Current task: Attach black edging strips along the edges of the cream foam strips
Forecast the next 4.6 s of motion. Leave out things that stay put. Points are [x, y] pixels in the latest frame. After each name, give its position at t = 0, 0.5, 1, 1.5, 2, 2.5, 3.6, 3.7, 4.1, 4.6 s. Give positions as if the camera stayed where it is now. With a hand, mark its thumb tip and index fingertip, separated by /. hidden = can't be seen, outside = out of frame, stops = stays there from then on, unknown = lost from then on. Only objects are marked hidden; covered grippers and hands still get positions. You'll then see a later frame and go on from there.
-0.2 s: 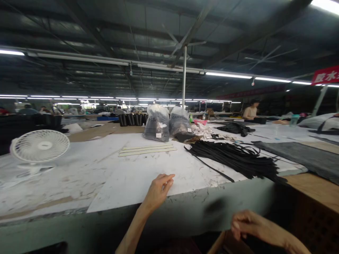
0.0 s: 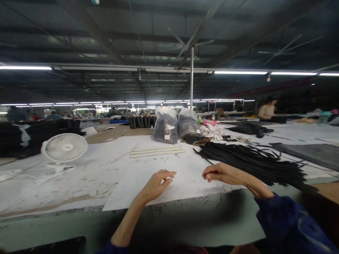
cream foam strip: [157, 154] [157, 154] [158, 150] [158, 154] [159, 155] [159, 155] [175, 188] stops
left hand: [170, 178]/[175, 174] [120, 166]/[123, 163] unknown
right hand: [207, 177]/[205, 180] [191, 158]/[186, 156] [189, 152]/[183, 149] [191, 153]/[184, 151] [189, 153]/[186, 154] [189, 154]/[187, 153] [209, 176]/[207, 177] [206, 172]/[206, 174] [191, 151]/[188, 151] [181, 148]/[182, 148]

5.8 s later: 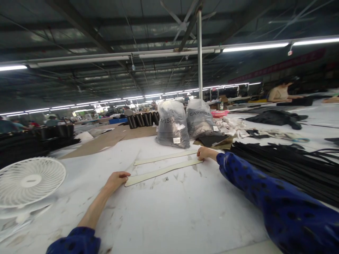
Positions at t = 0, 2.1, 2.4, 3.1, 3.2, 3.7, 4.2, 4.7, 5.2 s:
cream foam strip: [163, 170] [187, 214] stops
cream foam strip: [165, 157] [156, 159] [164, 162] [166, 168] [164, 169] [166, 177] [165, 178] [163, 180] [170, 186]
left hand: [129, 178]/[131, 176] [127, 170]/[127, 167] [125, 169]/[126, 168] [123, 170]/[125, 167] [122, 170]/[124, 167] [124, 172]/[126, 172] [125, 178]/[127, 177] [123, 181]/[125, 180] [128, 180]/[130, 175]
right hand: [194, 154]/[195, 154] [173, 157]/[169, 155] [173, 163]/[168, 164] [165, 166]/[159, 165] [164, 167]/[158, 165] [178, 163]/[172, 164] [208, 174]/[205, 171] [208, 173]/[207, 170] [218, 169]/[217, 162]

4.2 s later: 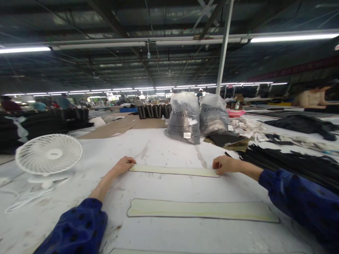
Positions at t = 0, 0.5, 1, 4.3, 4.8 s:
cream foam strip: [174, 171] [173, 173] [183, 180] [208, 223] [208, 223]
right hand: [218, 173]/[215, 169] [219, 172]/[217, 169] [233, 170]/[232, 163] unknown

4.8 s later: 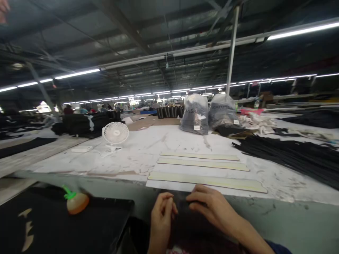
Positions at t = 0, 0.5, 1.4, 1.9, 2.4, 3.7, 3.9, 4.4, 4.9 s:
black edging strip: [181, 200] [154, 174] [149, 179] [149, 179] [149, 180] [168, 180] [168, 180] [171, 180] [191, 180]
left hand: [171, 197]/[172, 197] [146, 176]/[149, 173] [144, 177]/[147, 174] [142, 176]/[147, 173] [143, 181]/[150, 175] [142, 186]/[156, 179] [142, 182]/[151, 176] [159, 184]/[169, 176] [162, 186]/[176, 177]
right hand: [190, 204]/[185, 204] [157, 173]/[153, 173] [153, 177]/[150, 180] [153, 178]/[149, 180] [154, 177]/[150, 181] [182, 179]/[174, 181] [182, 179]/[174, 182] [182, 179]/[173, 181] [206, 178]/[197, 178]

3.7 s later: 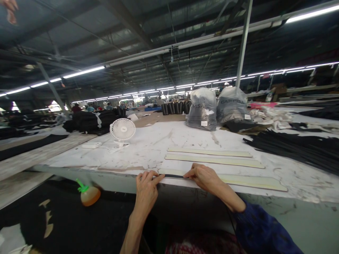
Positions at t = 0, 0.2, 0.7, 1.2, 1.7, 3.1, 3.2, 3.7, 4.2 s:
black edging strip: [177, 176] [177, 176] [181, 177] [202, 177] [202, 178] [218, 179] [219, 179] [203, 179] [209, 180]
left hand: [152, 182]/[165, 175] [152, 178]/[160, 172] [170, 180]/[179, 173] [172, 182]/[185, 174] [173, 181]/[185, 176] [202, 182]/[217, 180] [202, 181]/[216, 180] [232, 178]/[243, 176] [234, 182]/[252, 179]
right hand: [192, 176]/[184, 178] [192, 176]/[183, 178] [192, 176]/[183, 178] [218, 175]/[208, 175] [222, 177]/[209, 178] [258, 180]/[243, 180] [258, 181]/[243, 180] [259, 181]/[244, 180] [289, 181]/[276, 179]

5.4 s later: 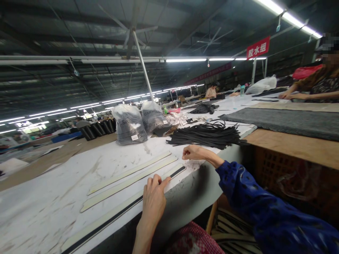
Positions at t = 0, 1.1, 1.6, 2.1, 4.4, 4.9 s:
cream foam strip: [135, 198] [171, 195] hidden hidden hidden hidden
black edging strip: [136, 202] [177, 197] hidden hidden hidden hidden
black edging strip: hidden hidden hidden hidden [119, 235] outside
left hand: [158, 188]/[170, 178] [177, 203]/[183, 186] unknown

